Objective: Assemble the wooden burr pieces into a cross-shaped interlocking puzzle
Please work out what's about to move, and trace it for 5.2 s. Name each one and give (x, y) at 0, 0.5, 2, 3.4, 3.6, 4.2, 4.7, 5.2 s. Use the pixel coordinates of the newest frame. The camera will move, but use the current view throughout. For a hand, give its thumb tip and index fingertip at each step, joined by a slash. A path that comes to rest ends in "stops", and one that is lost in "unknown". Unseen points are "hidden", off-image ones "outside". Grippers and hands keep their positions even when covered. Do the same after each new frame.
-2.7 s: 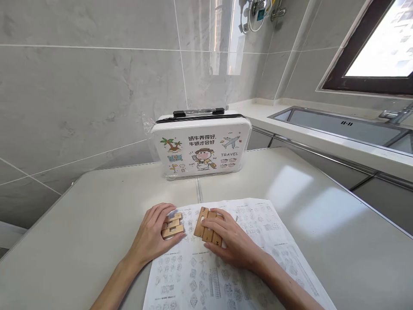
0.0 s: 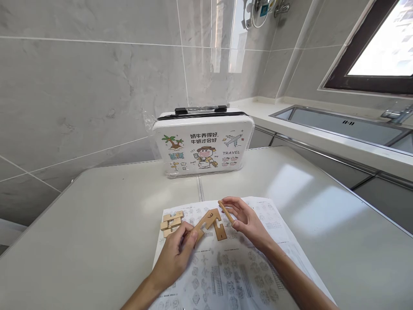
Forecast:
flat notched wooden piece marked 3: (202, 225) (210, 233) (208, 233) (209, 233) (209, 233) (212, 235) (212, 235) (200, 222)
flat slotted wooden piece marked 2: (226, 213) (224, 220) (218, 221) (215, 228) (215, 228) (207, 238) (207, 240) (199, 229)
left hand: (197, 232)/(195, 244) (202, 235)/(201, 249) (202, 234)/(201, 249) (202, 235)/(199, 250) (203, 236)/(198, 251) (204, 236)/(203, 251) (204, 237)/(204, 251) (201, 234)/(205, 241)
right hand: (233, 223)/(223, 203) (233, 232)/(219, 210) (232, 237)/(215, 214) (220, 258)/(210, 216) (220, 259)/(209, 217) (212, 276)/(203, 222) (212, 279)/(203, 221) (216, 228)/(216, 213)

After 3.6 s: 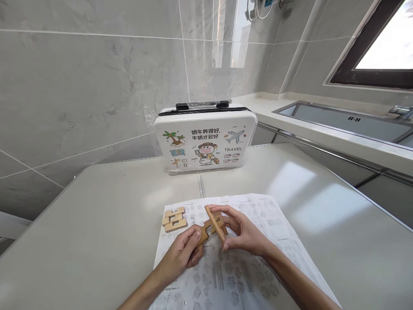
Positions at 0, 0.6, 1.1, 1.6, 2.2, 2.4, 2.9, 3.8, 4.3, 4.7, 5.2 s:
flat notched wooden piece marked 3: (210, 229) (212, 231) (213, 230) (201, 218) (198, 216) (198, 217) (197, 218) (206, 225) (206, 230) (208, 233) (210, 229)
flat slotted wooden piece marked 2: (216, 224) (208, 234) (208, 236) (200, 224) (197, 221) (197, 223) (197, 224) (204, 233) (204, 236) (208, 239) (208, 234)
flat C-notched wooden piece: (223, 230) (223, 230) (223, 230) (218, 219) (222, 224) (221, 222) (218, 221) (215, 234) (214, 238) (212, 242) (214, 236)
left hand: (203, 232)/(198, 247) (204, 231)/(203, 247) (204, 232)/(205, 247) (201, 230)/(205, 237) (197, 228)/(203, 234) (199, 231)/(205, 235) (203, 230)/(204, 227) (211, 237)/(212, 246) (211, 241)/(212, 265) (213, 246)/(214, 268) (213, 245)/(211, 272)
right hand: (220, 255)/(210, 213) (213, 271)/(203, 218) (213, 274)/(204, 217) (217, 224)/(216, 210) (219, 243)/(214, 210) (216, 238)/(215, 210) (223, 224)/(211, 211) (214, 249)/(209, 216) (213, 257)/(209, 220) (212, 262)/(208, 223) (214, 249)/(210, 223)

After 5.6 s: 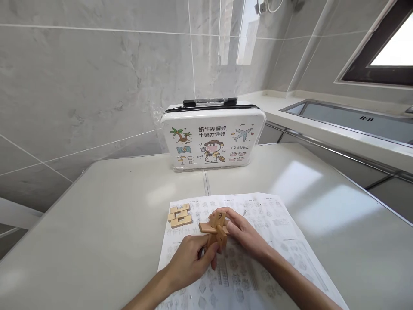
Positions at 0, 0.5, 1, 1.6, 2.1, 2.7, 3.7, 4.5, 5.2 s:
flat notched wooden piece marked 3: (217, 227) (216, 238) (225, 206) (259, 191) (261, 188) stops
flat slotted wooden piece marked 2: (212, 229) (218, 239) (225, 206) (260, 191) (262, 190) stops
flat C-notched wooden piece: (221, 233) (219, 236) (225, 206) (259, 192) stops
pale notched wooden bar: (181, 222) (181, 222) (181, 222) (181, 222) (181, 222) hidden (207, 235) (208, 239) (209, 242)
pale notched wooden bar: (178, 215) (178, 215) (178, 215) (178, 215) (178, 215) hidden (201, 228) (203, 231) (213, 225)
pale notched wooden bar: (180, 208) (180, 208) (180, 208) (180, 208) (180, 208) (180, 208) (202, 221) (204, 223) hidden
left hand: (218, 242)/(219, 261) (210, 236)/(203, 271) (201, 223)/(203, 246) (207, 227)/(205, 247) (209, 229)/(205, 248) (196, 224)/(192, 232) (207, 239)/(205, 220) (199, 221)/(194, 227) (202, 230)/(201, 234)
right hand: (223, 223)/(214, 218) (220, 219)/(225, 233) (232, 203)/(235, 219) (253, 193)/(255, 197) (258, 191)/(259, 194) (263, 191)/(259, 196) (241, 198)/(241, 204) (215, 242)/(216, 235) (219, 225)/(220, 223)

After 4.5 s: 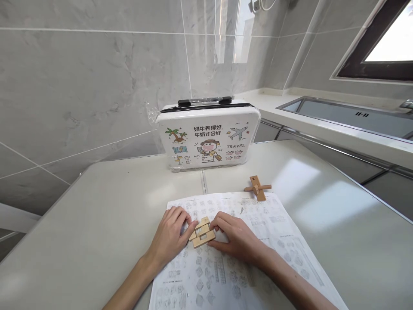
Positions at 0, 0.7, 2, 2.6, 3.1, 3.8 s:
pale notched wooden bar: (200, 231) (209, 225) (214, 215) (211, 220) (210, 223) (207, 228)
pale notched wooden bar: (201, 223) hidden (185, 209) (190, 215) (197, 218) (206, 230)
left hand: (196, 220)/(191, 227) (199, 230)/(198, 233) (187, 210)/(186, 220) (187, 208)/(196, 225) (196, 222)/(205, 226) (195, 219)/(204, 224)
right hand: (213, 242)/(213, 235) (214, 224)/(216, 222) (221, 213)/(220, 211) (215, 225)/(216, 217) (214, 229)/(213, 221) (216, 236)/(212, 224)

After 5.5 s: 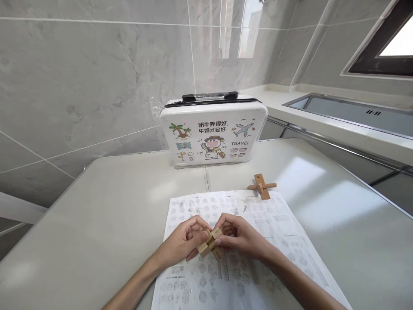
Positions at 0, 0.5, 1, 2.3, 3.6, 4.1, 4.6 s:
pale notched wooden bar: hidden hidden hidden (206, 242) (214, 221) (213, 224) (211, 224)
pale notched wooden bar: (210, 241) (210, 235) (210, 232) (194, 209) (203, 217) (205, 220) (204, 223)
pale notched wooden bar: (212, 244) (215, 238) (216, 238) (197, 214) (207, 226) stops
left hand: (210, 232)/(208, 236) (216, 251)/(213, 223) (221, 252)/(214, 222) (203, 219)/(193, 205) (214, 236)/(207, 208) (218, 241)/(212, 210) (214, 242)/(211, 210)
right hand: (213, 242)/(218, 236) (217, 224)/(222, 229) (216, 223)/(223, 230) (212, 243)/(208, 230) (218, 225)/(213, 219) (216, 229)/(213, 224) (216, 222)/(214, 230)

